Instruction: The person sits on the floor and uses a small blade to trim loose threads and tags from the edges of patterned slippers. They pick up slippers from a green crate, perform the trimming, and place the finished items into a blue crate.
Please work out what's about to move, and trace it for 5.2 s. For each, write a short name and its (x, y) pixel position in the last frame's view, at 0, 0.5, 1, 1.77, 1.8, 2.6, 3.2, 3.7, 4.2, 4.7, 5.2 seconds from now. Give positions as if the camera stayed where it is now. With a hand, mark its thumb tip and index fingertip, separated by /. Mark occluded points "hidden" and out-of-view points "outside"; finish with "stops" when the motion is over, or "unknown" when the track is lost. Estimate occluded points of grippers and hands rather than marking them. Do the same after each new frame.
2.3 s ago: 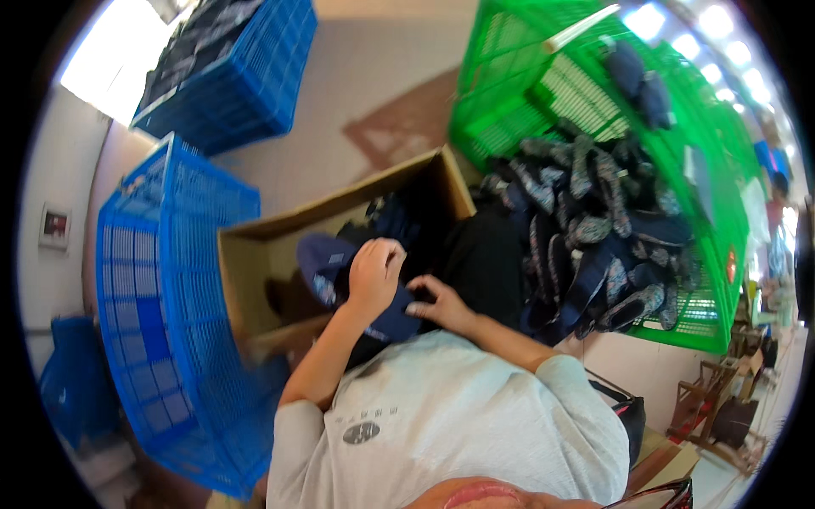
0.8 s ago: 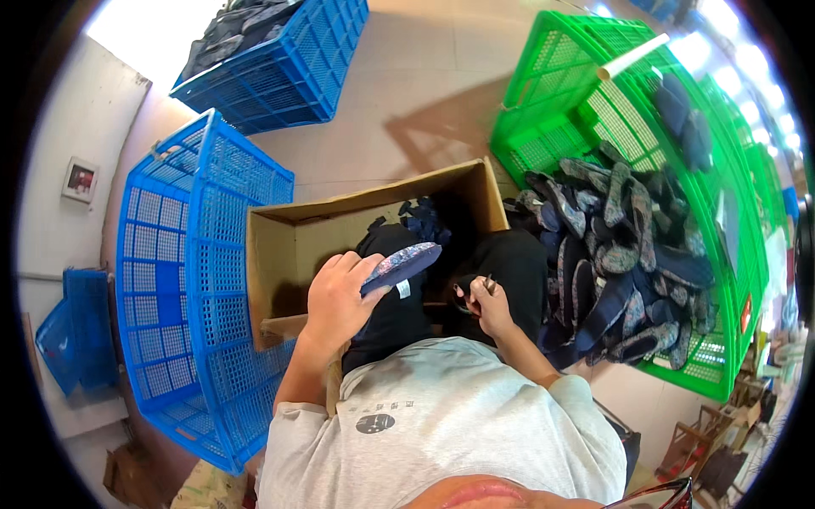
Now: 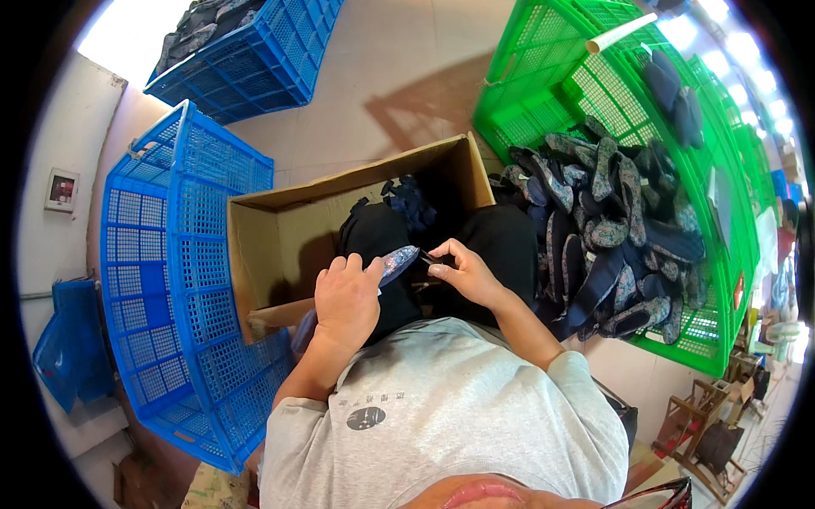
navy slipper with floral lining: (379, 277) (380, 280) (399, 280) (465, 207) (467, 210) (407, 267) (401, 263) (391, 260) (381, 257) stops
small black thread snips: (434, 260) (446, 245) (448, 248) (522, 209) (522, 210) hidden hidden hidden hidden (398, 221) (397, 226)
left hand: (368, 286)/(377, 269) (379, 288)/(382, 275) (386, 291)/(400, 273) (447, 225)/(446, 208) (447, 224)/(448, 211) (380, 269)/(379, 272) (370, 258)/(363, 262) (359, 256)/(353, 253) (370, 277)/(364, 270) (377, 279)/(369, 270) (375, 281)/(365, 277)
right hand: (431, 267)/(432, 258) (444, 248)/(444, 252) (430, 247)/(426, 251) (497, 213)/(493, 194) (495, 215)/(493, 196) (400, 306)/(400, 282) (386, 277)/(394, 260) (365, 255)/(370, 245) (372, 241)/(374, 238) (377, 240)/(383, 232) (375, 241)/(384, 234)

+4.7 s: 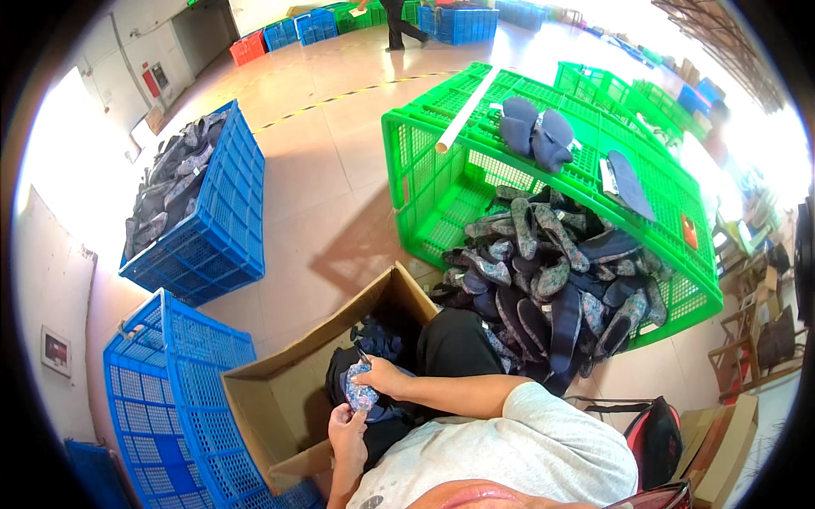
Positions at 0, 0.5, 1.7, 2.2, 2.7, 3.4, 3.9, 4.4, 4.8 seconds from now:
small black thread snips: (363, 358) (364, 362) (381, 383) (387, 367) (384, 374) (372, 383) (361, 382) stops
left hand: (362, 409)/(353, 404) (362, 411)/(354, 411) (358, 406)/(345, 391) (372, 406)/(360, 390) (379, 410)/(364, 395) (347, 389)/(340, 385) (332, 379)/(331, 380) (331, 373)/(328, 363) (334, 374)/(331, 369)
right hand: (352, 378)/(355, 371) (351, 379)/(357, 372) (363, 394)/(364, 394) (381, 381)/(381, 371) (374, 390)/(380, 385) (364, 405)/(372, 394) (353, 403)/(361, 392) (347, 397)/(350, 390) (349, 396)/(353, 391)

